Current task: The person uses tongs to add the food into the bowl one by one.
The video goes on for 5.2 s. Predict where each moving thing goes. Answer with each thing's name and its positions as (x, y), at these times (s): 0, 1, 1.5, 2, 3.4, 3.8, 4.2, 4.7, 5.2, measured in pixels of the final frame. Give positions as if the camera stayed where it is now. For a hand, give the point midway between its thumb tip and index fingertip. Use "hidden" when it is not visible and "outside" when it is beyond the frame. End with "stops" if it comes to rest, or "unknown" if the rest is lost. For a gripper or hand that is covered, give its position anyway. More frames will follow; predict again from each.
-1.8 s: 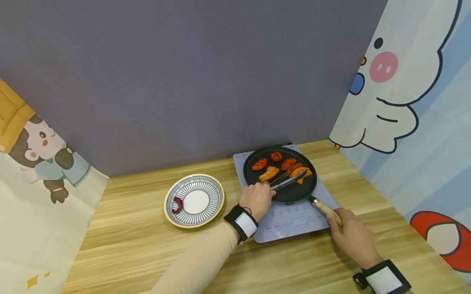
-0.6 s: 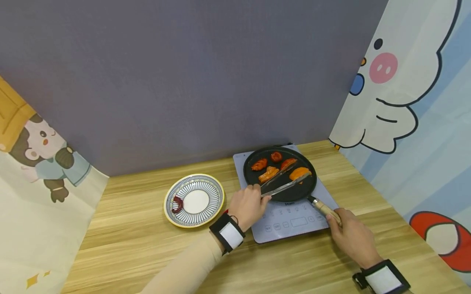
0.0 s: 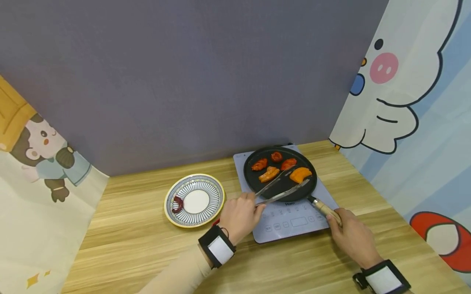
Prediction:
metal tongs with red handle: (263, 199) (239, 207) (220, 211) (209, 217) (171, 228) (160, 229) (152, 231) (151, 231) (154, 229)
left hand: (260, 206) (236, 214) (219, 218) (208, 222) (170, 240) (158, 244) (147, 248) stops

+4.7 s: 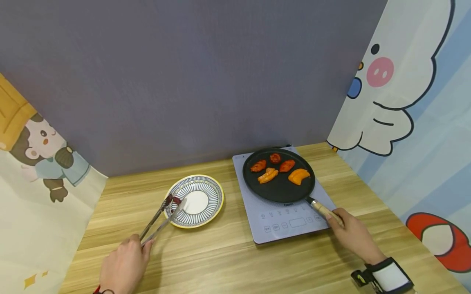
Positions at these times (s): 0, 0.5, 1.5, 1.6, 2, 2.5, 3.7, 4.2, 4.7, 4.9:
metal tongs with red handle: (150, 231) (154, 230) (159, 227) (159, 226) (161, 225) (164, 226) (186, 217) (209, 210) (224, 206) (231, 203)
dark red meat slice: (174, 199) (177, 199) (183, 202) (183, 201) (184, 200) (190, 199) (212, 191) (236, 188) (251, 183) (258, 182)
left hand: (144, 249) (146, 248) (153, 243) (152, 244) (155, 243) (159, 242) (181, 230) (202, 224) (216, 219) (224, 216)

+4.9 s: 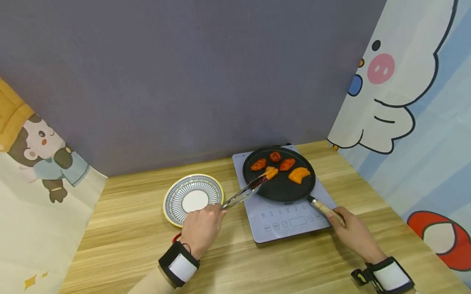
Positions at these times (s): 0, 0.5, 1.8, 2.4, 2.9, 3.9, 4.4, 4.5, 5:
metal tongs with red handle: (231, 203) (246, 201) (256, 197) (256, 200) (251, 203) (232, 209) (217, 211) (213, 213) (198, 218)
dark red meat slice: (258, 181) (273, 183) (279, 181) stops
left hand: (223, 216) (239, 212) (249, 207) (250, 209) (246, 211) (228, 220) (213, 219) (211, 220) (196, 223)

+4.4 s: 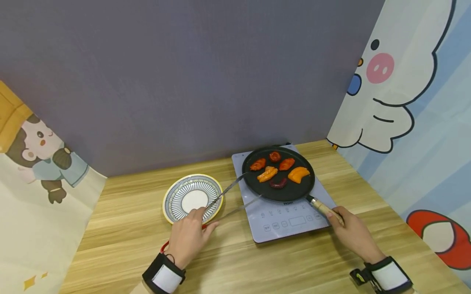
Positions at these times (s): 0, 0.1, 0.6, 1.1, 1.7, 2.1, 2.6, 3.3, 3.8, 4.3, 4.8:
metal tongs with red handle: (216, 212) (213, 213) (198, 218) (180, 224) (172, 228) (164, 230) (161, 229) (156, 228) stops
left hand: (213, 219) (210, 220) (195, 223) (179, 232) (170, 235) (162, 240) (157, 243) (148, 246) (145, 245) stops

